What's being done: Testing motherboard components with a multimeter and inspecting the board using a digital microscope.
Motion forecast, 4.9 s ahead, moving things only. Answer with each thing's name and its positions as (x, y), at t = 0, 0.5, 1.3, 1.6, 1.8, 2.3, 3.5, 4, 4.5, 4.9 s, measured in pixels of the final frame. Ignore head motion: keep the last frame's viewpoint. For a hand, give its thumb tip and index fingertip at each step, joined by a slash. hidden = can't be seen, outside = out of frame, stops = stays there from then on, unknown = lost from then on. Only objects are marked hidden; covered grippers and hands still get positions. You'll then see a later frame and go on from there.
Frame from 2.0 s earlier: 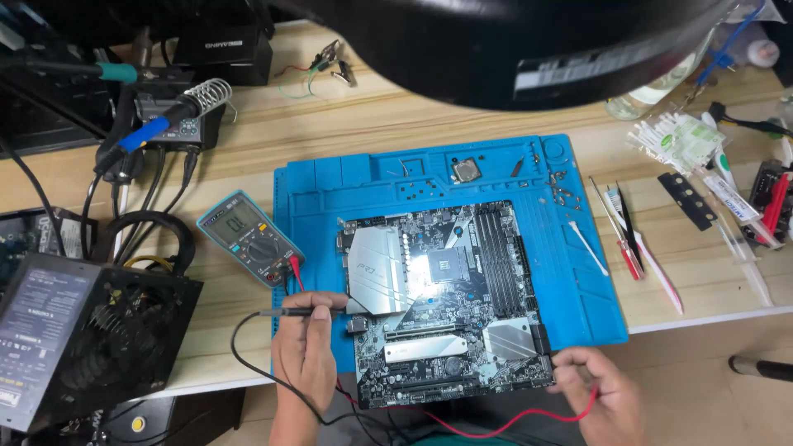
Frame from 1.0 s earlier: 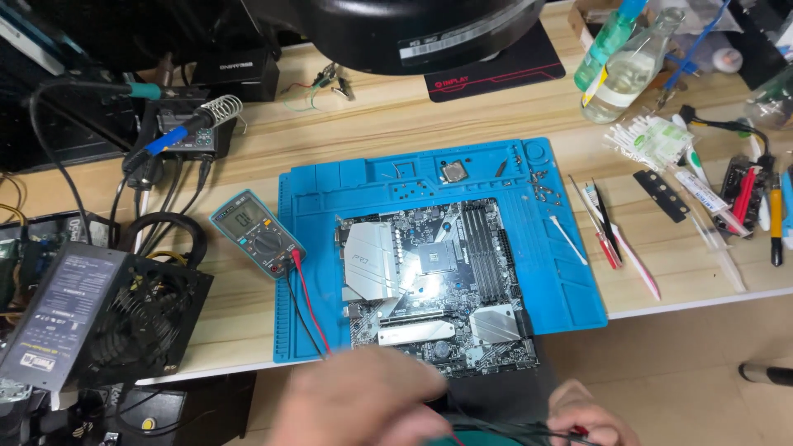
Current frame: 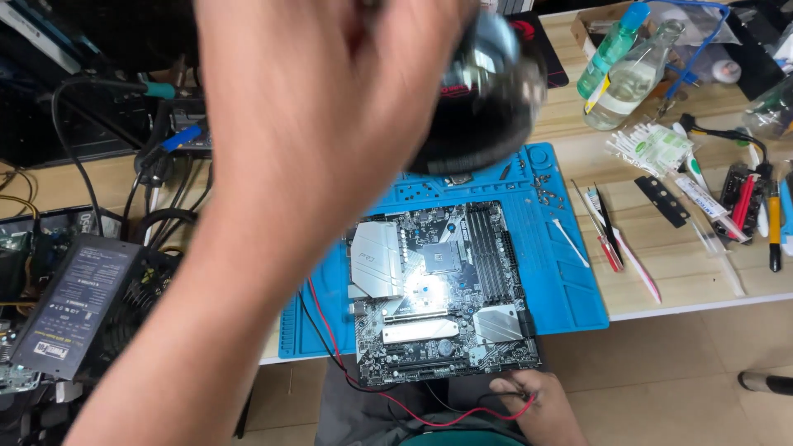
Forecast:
teal digital microscope with ring light: (477, 81) (446, 205) (422, 225) (429, 219) (430, 218) (429, 218) (418, 205) (420, 201) (435, 195) (435, 195)
black multimeter probe: (515, 394) (520, 384) (512, 390) (513, 388) (513, 387) (512, 389) (510, 388) (511, 388) (537, 381) (540, 377)
red multimeter probe: (532, 400) (535, 390) (528, 395) (529, 393) (530, 392) (529, 394) (525, 392) (526, 392) (556, 389) (560, 385)
left hand: (381, 10)/(395, 5) (444, 242)/(414, 243) (441, 245)/(422, 232) (456, 246)/(426, 202) (448, 247)/(424, 220) (456, 253)/(415, 202) (451, 242)/(423, 210) (449, 257)/(402, 192) (375, 317)/(347, 271) (368, 320)/(359, 288)
right hand: (493, 387)/(506, 401) (497, 378)/(506, 405) (489, 379)/(490, 392) (490, 379)/(495, 400) (488, 374)/(512, 410) (487, 377)/(504, 408) (491, 380)/(514, 395) (491, 381)/(513, 392) (519, 375)/(524, 398) (517, 366)/(523, 384)

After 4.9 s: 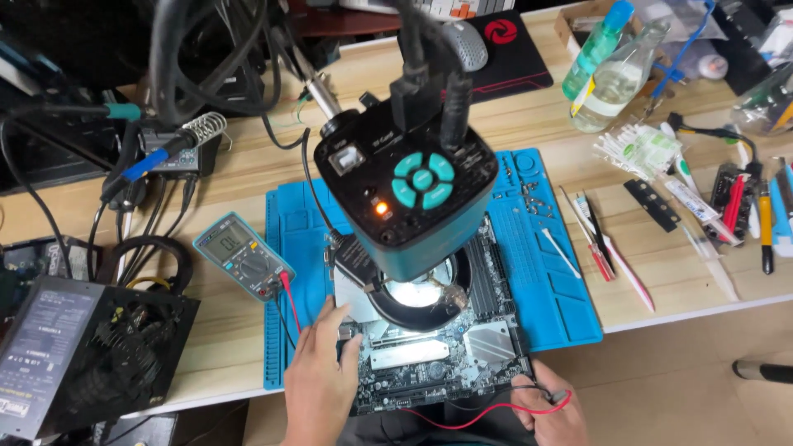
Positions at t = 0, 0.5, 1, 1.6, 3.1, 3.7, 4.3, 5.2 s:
black and silver motherboard: (429, 320) (433, 312) (434, 305) (433, 303) (433, 299) (434, 301) stops
black multimeter probe: (538, 390) (539, 389) (535, 372) (534, 368) (540, 366) (550, 398) hidden hidden
red multimeter probe: (559, 398) (560, 397) (553, 382) (553, 378) (560, 374) (563, 414) (497, 430) (491, 420)
left hand: (357, 342)/(347, 308) (353, 334)/(349, 328) (357, 321)/(353, 312) (359, 319)/(354, 310) (362, 317)/(357, 306) (369, 325)/(359, 306) outside/(458, 438) outside/(490, 429)
right hand: (514, 379)/(521, 398) (515, 382)/(510, 387) (515, 360)/(519, 394) (515, 359)/(507, 378) (517, 356)/(516, 379) (527, 393)/(531, 406) (466, 437)/(484, 428) (478, 437)/(472, 414)

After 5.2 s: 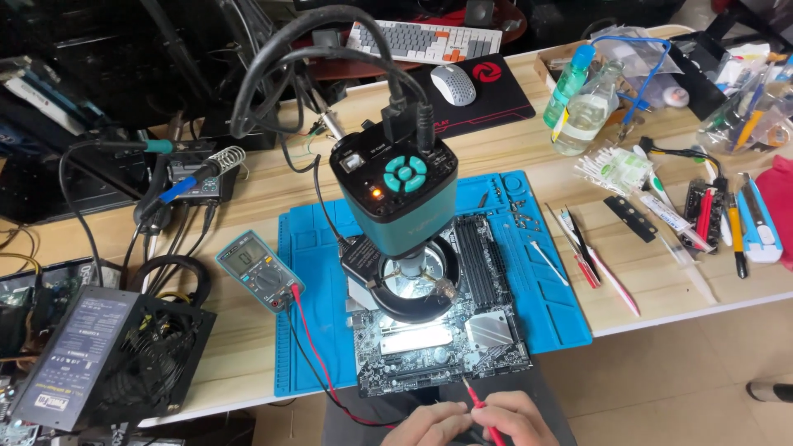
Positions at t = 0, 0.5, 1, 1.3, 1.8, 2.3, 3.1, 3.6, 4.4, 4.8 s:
black multimeter probe: hidden hidden (343, 395) (311, 350) (310, 319) (315, 323) stops
red multimeter probe: (486, 419) (465, 421) (540, 425) (506, 401) (476, 320) (457, 305) (455, 309) (463, 302) stops
left hand: (465, 435)/(482, 421) (453, 421)/(456, 410) (360, 385)/(356, 374) (324, 347)/(322, 336) (326, 315)/(330, 306) stops
right hand: (474, 435)/(467, 413) (459, 409)/(449, 406) (547, 420)/(519, 412) (499, 403)/(482, 382) (456, 322)/(475, 340) (449, 316)/(455, 322) (445, 316)/(439, 314) (441, 307)/(435, 306) (451, 314)/(445, 318) (449, 314)/(445, 319)

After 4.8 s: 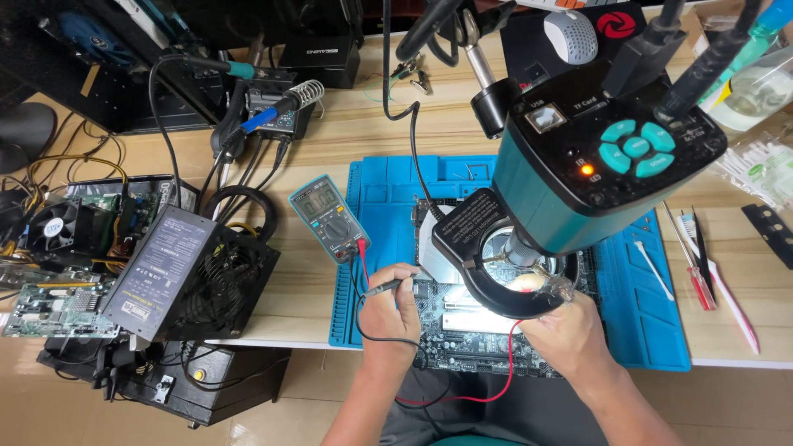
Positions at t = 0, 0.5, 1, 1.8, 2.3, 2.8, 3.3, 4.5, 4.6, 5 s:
red multimeter probe: (543, 292) (543, 292) (544, 293) (529, 303) (529, 303) (533, 304) stops
right hand: (525, 303)/(520, 307) (526, 306)/(514, 299) (522, 304)/(516, 300) (534, 310)/(557, 318) (525, 302)/(542, 314) (519, 299)/(551, 316) (527, 303)/(545, 318) (526, 300)/(527, 308) (523, 300)/(532, 312) (526, 302)/(536, 313)

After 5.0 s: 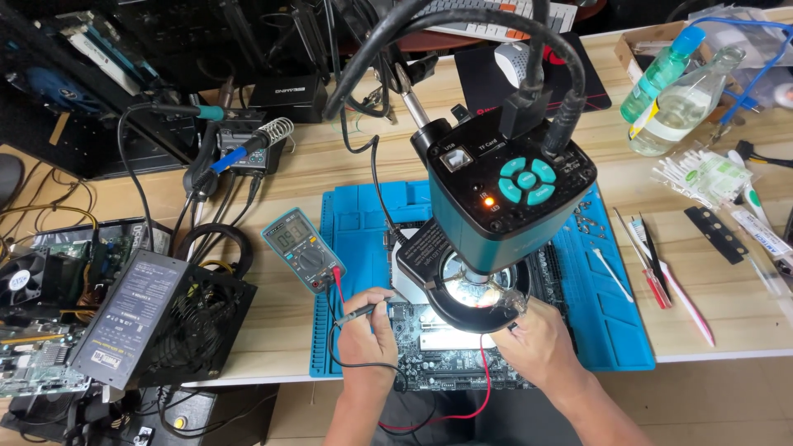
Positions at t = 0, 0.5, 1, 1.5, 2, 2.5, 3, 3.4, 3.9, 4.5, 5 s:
right hand: (497, 317)/(507, 326) (495, 316)/(504, 327) (498, 316)/(514, 329) (498, 317)/(507, 328) (507, 320)/(514, 331) (504, 313)/(496, 311) (499, 323)/(504, 319) (506, 324)/(503, 316) stops

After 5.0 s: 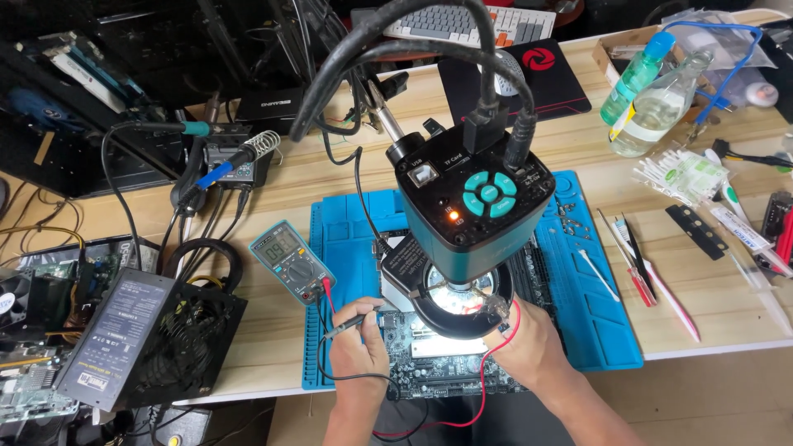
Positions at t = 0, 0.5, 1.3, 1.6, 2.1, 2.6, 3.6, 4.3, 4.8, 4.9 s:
red multimeter probe: (496, 318) (494, 311) (495, 313) (494, 313) (502, 308) (570, 310) (558, 317) (554, 310) (595, 427) (581, 442)
right hand: (486, 325)/(491, 316) (485, 328)/(487, 316) (483, 326)/(485, 320) (483, 327)/(486, 322) (489, 324)/(491, 322) (564, 316)/(555, 300) (545, 314)/(541, 306) (548, 315)/(545, 308) (586, 437)/(582, 417) outside/(566, 436)

